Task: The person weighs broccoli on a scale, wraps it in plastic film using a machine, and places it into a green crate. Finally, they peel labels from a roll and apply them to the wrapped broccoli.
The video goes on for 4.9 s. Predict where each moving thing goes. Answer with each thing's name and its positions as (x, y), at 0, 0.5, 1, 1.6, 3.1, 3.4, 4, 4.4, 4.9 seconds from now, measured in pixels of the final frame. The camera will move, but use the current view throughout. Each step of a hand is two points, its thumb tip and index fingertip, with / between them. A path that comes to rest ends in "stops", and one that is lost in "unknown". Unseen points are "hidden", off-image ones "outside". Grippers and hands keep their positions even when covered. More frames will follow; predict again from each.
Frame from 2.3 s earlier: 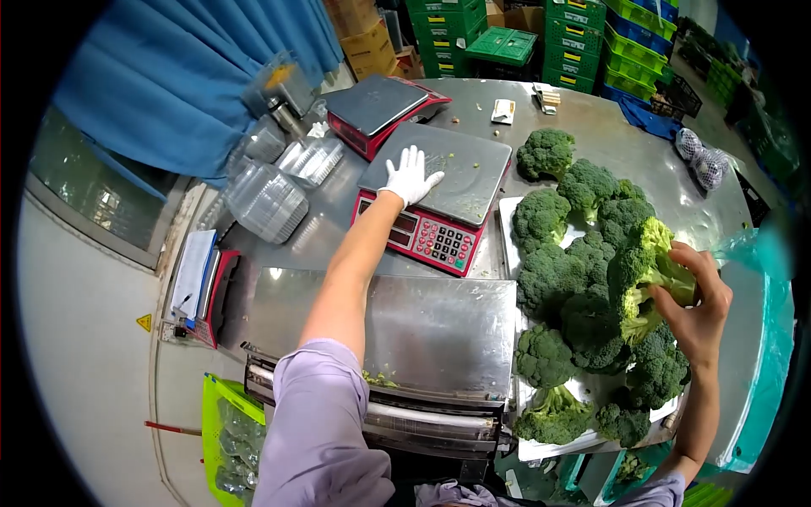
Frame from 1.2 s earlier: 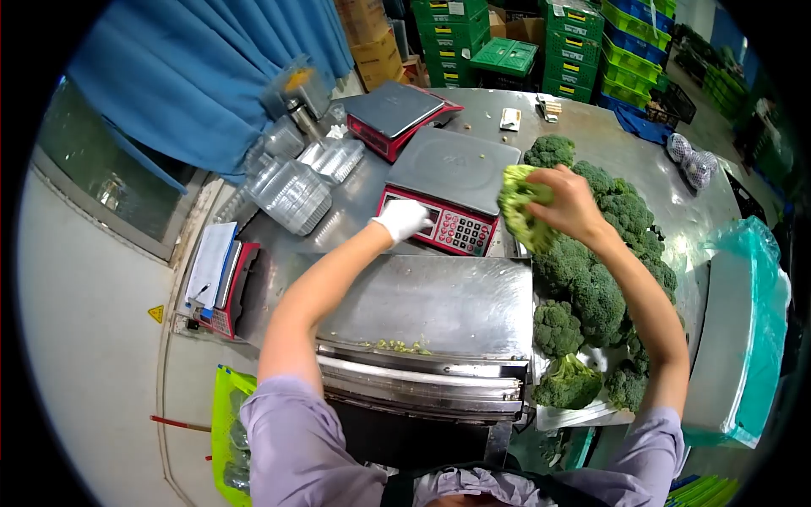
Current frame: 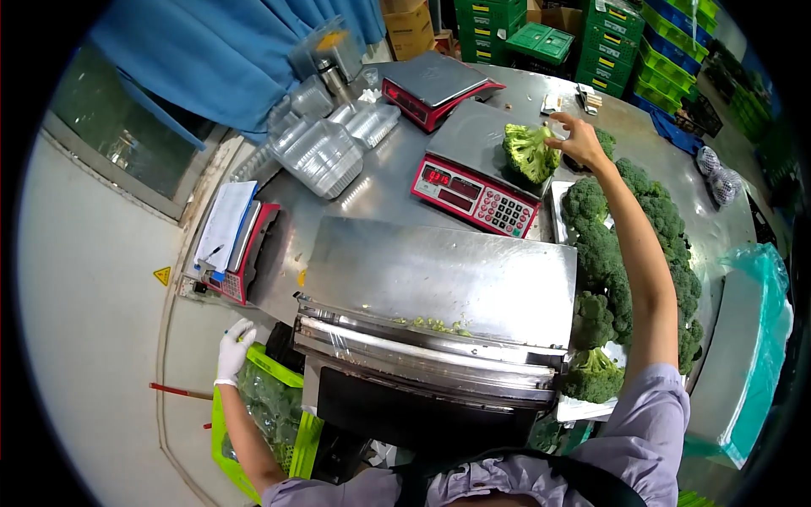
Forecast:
broccoli head: (531, 152) (523, 158) (420, 282) (427, 270) (431, 273) (411, 416) (404, 457) (403, 463) (426, 454)
clear plastic film sheet: hidden hidden hidden (389, 359) (433, 296) (419, 392) (409, 422) (409, 447) (431, 438)
left hand: (250, 333)/(248, 327) (257, 344)/(255, 340) (257, 387)/(255, 357) (254, 358)/(248, 343) (413, 302)/(406, 245) (394, 436)/(384, 387) (368, 437)/(376, 457) (342, 440)/(348, 437) (403, 429)/(410, 422)
right hand: (544, 143)/(550, 117) (527, 154)/(535, 130) (438, 278)/(416, 240) (498, 366)/(487, 357) (448, 310)/(468, 250) (443, 443)/(458, 389) (439, 443)/(447, 445) (486, 451)/(492, 468) (451, 435)/(457, 438)

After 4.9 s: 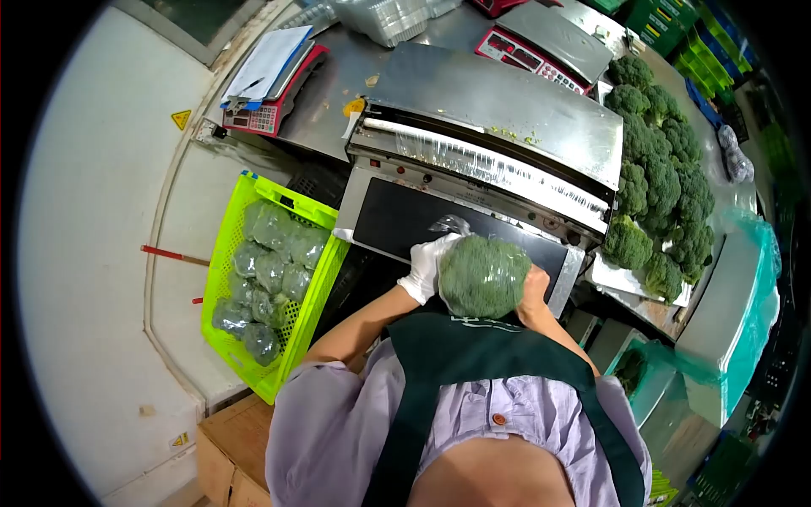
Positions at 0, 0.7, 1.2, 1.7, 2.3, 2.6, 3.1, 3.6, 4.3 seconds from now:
broccoli head: (483, 276) (484, 348) (492, 308) (307, 297) (277, 315) (283, 315) hidden hidden hidden
broccoli head: (661, 188) (661, 188) (661, 188) (661, 188) (661, 188) (661, 188) (661, 188) (661, 188) (683, 142)
clear plastic film sheet: (479, 270) (484, 336) (505, 302) (326, 290) (283, 314) (287, 315) hidden hidden hidden
left hand: (458, 248)/(465, 241) (477, 277)/(496, 274) (421, 266)/(434, 245) (289, 311)/(303, 272) (280, 323)/(268, 318) (295, 333)/(273, 323) (275, 312)/(267, 307) (295, 208)/(286, 200) (462, 246)/(463, 230)
right hand: (502, 266)/(508, 270) (413, 314)/(420, 302) (492, 223)/(469, 273) (350, 221)/(344, 231) (393, 274)/(397, 279) (393, 289)/(396, 291) (467, 269)/(465, 265) (667, 207)/(685, 176) (686, 170)/(699, 131)

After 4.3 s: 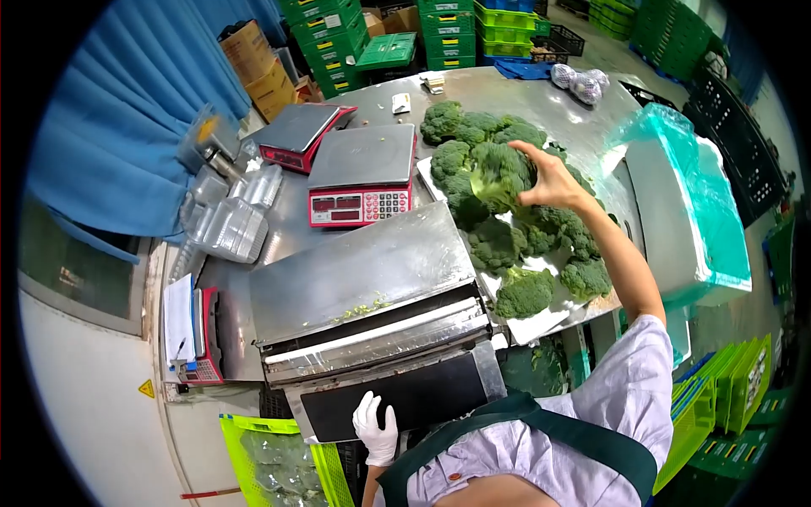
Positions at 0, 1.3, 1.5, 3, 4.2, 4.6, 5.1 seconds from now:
broccoli head: (499, 175) (361, 151) (354, 167) (305, 298) (414, 420) (407, 426) (424, 417)
clear plastic film sheet: hidden hidden hidden (312, 309) (385, 404) (393, 416) (411, 408)
left hand: (388, 408)/(379, 399) (388, 406)/(380, 398) (388, 405)/(379, 397) (231, 282)/(243, 277) (376, 413)/(407, 419) (360, 444)/(376, 445) (382, 415)/(382, 409)
right hand: (520, 197)/(508, 144) (364, 175)/(352, 133) (351, 171)/(357, 127) (411, 189)/(405, 182) (413, 393)/(426, 409) (451, 417)/(469, 427) (443, 386)/(447, 390)

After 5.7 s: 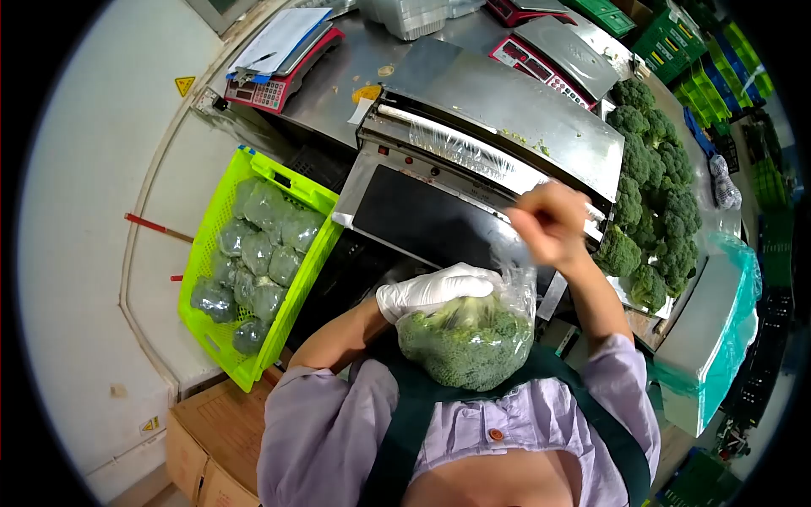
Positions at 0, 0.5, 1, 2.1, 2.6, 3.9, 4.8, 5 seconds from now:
broccoli head: (465, 340) (451, 317) (408, 290) (427, 326) (296, 321) (257, 334) (245, 341) (238, 342)
film-wrapped broccoli head: (250, 336) (250, 336) (250, 336) (250, 336) (248, 331) (234, 317) stops
clear plastic film sheet: (479, 323) (439, 322) (399, 294) (423, 331) (288, 326) hidden hidden hidden
left hand: (492, 292)/(508, 302) (367, 259)/(381, 234) (380, 344)/(348, 279) (257, 360)/(248, 358) (254, 350)/(229, 331) (234, 340)/(219, 316) (240, 335)/(224, 321) (239, 334)/(223, 324)
right hand: (493, 223)/(517, 227) (372, 276)/(383, 304) (397, 245)/(391, 277) (444, 318)/(433, 308) (289, 314)/(296, 306) (228, 330)/(246, 312) (246, 350)/(225, 331) (243, 350)/(218, 338)

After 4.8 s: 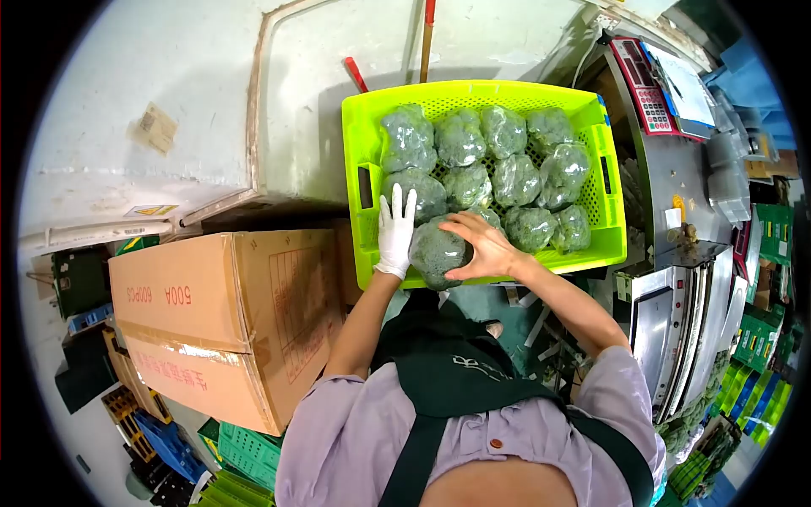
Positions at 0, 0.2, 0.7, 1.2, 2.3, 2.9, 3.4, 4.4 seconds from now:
broccoli head: (438, 252) (434, 247) (436, 239) (428, 245) (435, 240) (436, 233) (424, 229) (433, 232)
film-wrapped broccoli head: (417, 195) (416, 192) (416, 193) (426, 191) (417, 190) (415, 175) (421, 176) (420, 183)
left hand: (409, 220)/(412, 191) (409, 219)/(406, 191) (401, 220)/(404, 193) (418, 204)/(405, 182) (408, 196)/(415, 197) (408, 170)/(404, 176) (416, 185)/(418, 194) (456, 259)/(451, 225)
right hand: (452, 275)/(442, 225) (451, 274)/(436, 230) (449, 267)/(444, 211) (450, 278)/(436, 249) (461, 269)/(450, 213) (461, 265)/(451, 222) (417, 255)/(423, 206) (481, 244)/(483, 201)

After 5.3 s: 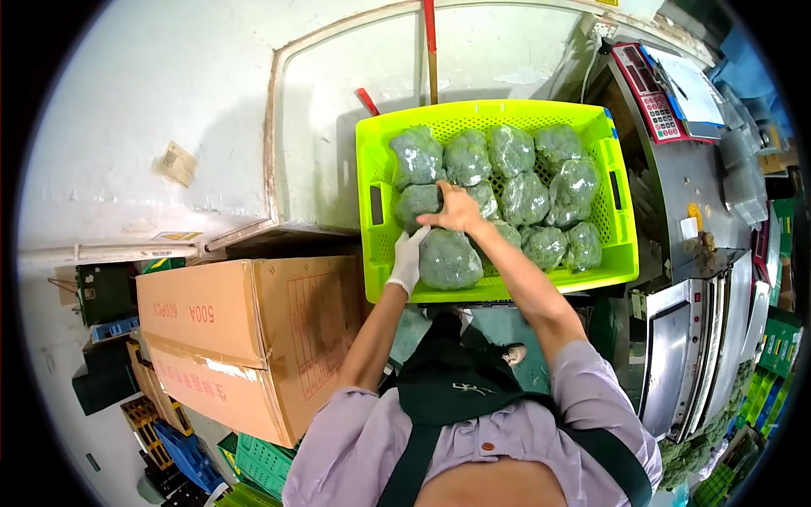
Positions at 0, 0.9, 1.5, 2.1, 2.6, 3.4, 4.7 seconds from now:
broccoli head: (449, 259) (437, 255) (476, 250) (439, 256) (438, 255) (429, 257) (428, 265)
film-wrapped broccoli head: (423, 207) (428, 206) (425, 213) (428, 190) (409, 198) (430, 184) (429, 212)
left hand: (426, 228)/(426, 222) (421, 217)/(421, 219) (411, 216)/(413, 213) (435, 195)/(419, 184) (399, 199)/(396, 192) (423, 247)/(407, 256) (423, 185)/(397, 186)
right hand: (422, 219)/(441, 182) (438, 280)/(453, 231) (494, 273)/(482, 228) (447, 269)/(435, 232) (447, 271)/(435, 235) (432, 201)/(442, 164) (441, 205)/(458, 209)

